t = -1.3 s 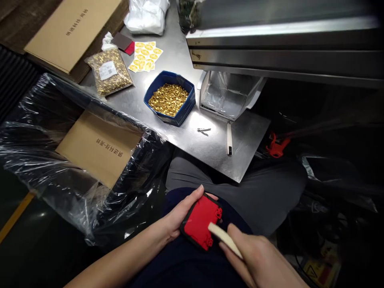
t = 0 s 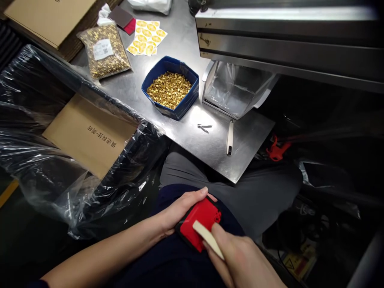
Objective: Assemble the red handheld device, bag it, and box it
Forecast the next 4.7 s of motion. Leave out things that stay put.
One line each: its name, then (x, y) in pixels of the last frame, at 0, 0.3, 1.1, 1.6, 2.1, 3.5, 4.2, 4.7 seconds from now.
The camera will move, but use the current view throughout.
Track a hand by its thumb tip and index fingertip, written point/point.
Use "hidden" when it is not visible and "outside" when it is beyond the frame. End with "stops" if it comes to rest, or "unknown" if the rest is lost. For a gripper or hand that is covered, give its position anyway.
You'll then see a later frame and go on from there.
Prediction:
red and black handheld device: (199, 222) (201, 222) (199, 229) (198, 224) (198, 226) (176, 192) (162, 191) (158, 191)
cream half-round felt pad: (208, 239) (208, 235) (218, 245) (205, 227) (207, 239) (217, 134) stops
orange air blow gun: (278, 149) (278, 149) (278, 149) (278, 149) (278, 149) (275, 151) (206, 217) (197, 225)
left hand: (204, 186)/(214, 201) (205, 186)/(215, 202) (213, 192)/(220, 209) (208, 189)/(216, 207) (202, 188)/(212, 204) (167, 167)/(185, 172) (154, 177)/(163, 172) (152, 175)/(166, 175)
right hand: (212, 243)/(210, 244) (213, 242)/(211, 243) (214, 253)/(217, 258) (212, 241)/(215, 245) (208, 239)/(208, 241) (284, 150)/(272, 142) (221, 223)/(218, 223) (214, 227)/(214, 227)

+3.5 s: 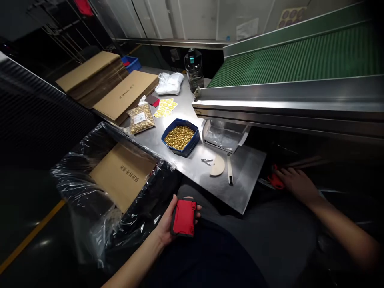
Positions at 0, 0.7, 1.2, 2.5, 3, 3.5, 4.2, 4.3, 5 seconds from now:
red and black handheld device: (185, 217) (173, 220) (171, 219) (188, 224) (205, 206) (202, 192) (201, 168) stops
orange air blow gun: (277, 178) (212, 244) (204, 250) (275, 175) (281, 177) stops
left hand: (179, 195)/(193, 200) (168, 205)/(176, 201) (167, 203)/(178, 204) (187, 211)/(191, 201) (201, 185)/(212, 190) (192, 183)/(196, 182) (190, 163)/(189, 160) (187, 166)/(188, 163) (187, 185)/(192, 186)
right hand: (285, 178)/(273, 171) (228, 253)/(227, 255) (220, 255)/(222, 257) (276, 176)/(282, 172) (255, 209)/(253, 207) (198, 183)/(200, 183) (207, 138)/(211, 136) (208, 139)/(212, 137) (212, 135)/(215, 136)

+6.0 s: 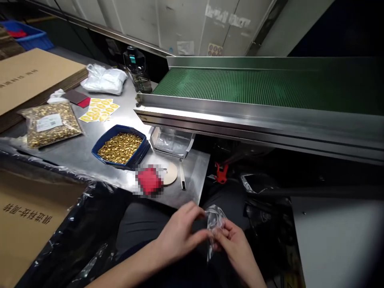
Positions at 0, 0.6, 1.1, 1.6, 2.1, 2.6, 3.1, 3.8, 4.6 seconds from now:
red and black handheld device: (149, 180) (149, 180) (149, 180) (149, 180) (151, 185) (158, 213) (167, 236) (159, 231) (143, 250)
small clear plastic bag: (214, 226) (199, 226) (183, 229) (150, 233) (143, 236) (152, 237) (159, 227) (158, 225) (144, 243)
left hand: (209, 231)/(208, 219) (191, 219)/(189, 220) (174, 233)/(173, 227) (134, 244)/(133, 247) (128, 241)/(117, 262) (138, 222)/(129, 248) (149, 223)/(147, 235) (161, 244)/(164, 246) (137, 258)/(152, 227)
right hand: (210, 227)/(209, 232) (206, 236)/(214, 250) (189, 223)/(190, 220) (161, 220)/(158, 213) (134, 185)/(138, 176) (154, 227)/(161, 204) (165, 248)/(164, 239) (165, 242)/(170, 235) (154, 258)/(154, 250)

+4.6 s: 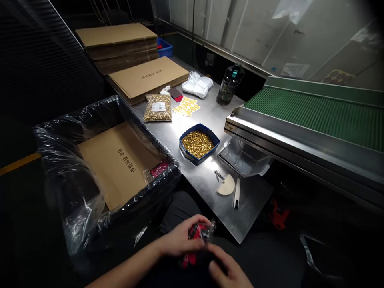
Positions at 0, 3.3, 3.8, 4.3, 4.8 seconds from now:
red and black handheld device: (195, 242) (153, 168) (159, 170) stops
small clear plastic bag: (200, 237) (152, 170) (159, 170) stops
red device in clear bag: (158, 170) (158, 170) (138, 154) (154, 160) (151, 161)
left hand: (206, 250)/(213, 228) (154, 170)/(156, 163) (144, 160)/(144, 152) (156, 163)/(153, 158) (141, 166)/(144, 160)

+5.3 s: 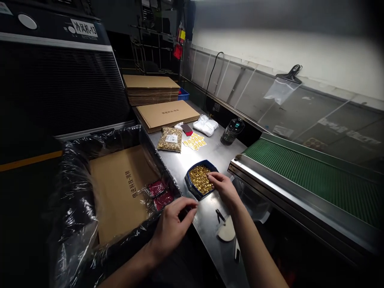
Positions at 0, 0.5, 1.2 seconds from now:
small brass insert: (208, 174) (243, 239) (264, 263)
left hand: (197, 210)/(200, 208) (242, 243)/(249, 240) (265, 266)/(266, 265)
right hand: (208, 176)/(206, 178) (246, 241)/(235, 239) (272, 276)/(270, 261)

